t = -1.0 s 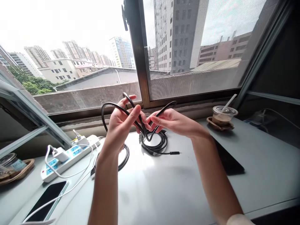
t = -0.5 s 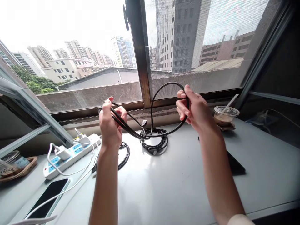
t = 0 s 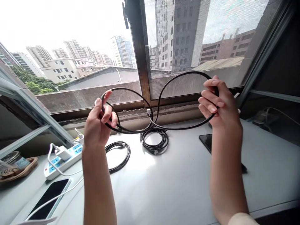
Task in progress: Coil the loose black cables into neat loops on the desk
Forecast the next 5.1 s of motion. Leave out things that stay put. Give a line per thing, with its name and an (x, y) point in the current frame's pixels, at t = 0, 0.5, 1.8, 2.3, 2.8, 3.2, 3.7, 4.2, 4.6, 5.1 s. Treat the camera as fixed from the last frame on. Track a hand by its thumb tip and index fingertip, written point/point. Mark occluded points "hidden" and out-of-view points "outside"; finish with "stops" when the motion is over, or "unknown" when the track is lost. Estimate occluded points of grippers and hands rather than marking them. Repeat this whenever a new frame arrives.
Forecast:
black HDMI cable: (157, 112) (157, 105) (151, 121) (140, 119) (160, 129) (161, 124) (146, 111) (161, 107) (160, 99) (154, 110)
left hand: (103, 96)/(114, 95) (102, 96)/(113, 102) (120, 99)/(126, 125) (129, 98)/(136, 127) (157, 117)/(140, 97) (148, 114)/(147, 115) (124, 105)/(118, 128) (157, 117)/(160, 135) (145, 105)/(149, 114) (135, 110)/(140, 109)
right hand: (210, 75)/(210, 90) (226, 66)/(207, 79) (154, 104)/(159, 82) (154, 128)/(136, 112) (165, 115)/(151, 107) (175, 104)/(164, 97) (158, 99)/(155, 104) (167, 102)/(164, 97) (173, 96)/(172, 92) (156, 106)/(162, 82)

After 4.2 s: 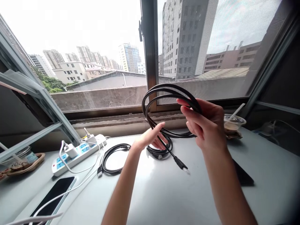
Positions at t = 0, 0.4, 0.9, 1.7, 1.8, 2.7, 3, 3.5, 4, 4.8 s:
black HDMI cable: (171, 112) (170, 105) (164, 115) (169, 123) (168, 124) (157, 122) (156, 128) (159, 129) (164, 127) (159, 142)
left hand: (165, 121)/(167, 139) (156, 109)/(159, 118) (145, 113)/(150, 113) (147, 107)/(156, 121) (141, 106)/(156, 122) (145, 106)/(144, 120) (140, 103)/(138, 122) (148, 107)/(146, 122) (160, 121)/(155, 124) (151, 140)/(150, 135)
right hand: (181, 108)/(178, 103) (183, 103)/(182, 99) (167, 111)/(174, 90) (174, 105)/(177, 100) (175, 104)/(177, 101) (171, 105)/(166, 110) (158, 118)/(155, 107) (160, 114)/(161, 110) (170, 110)/(171, 108) (166, 136)/(165, 132)

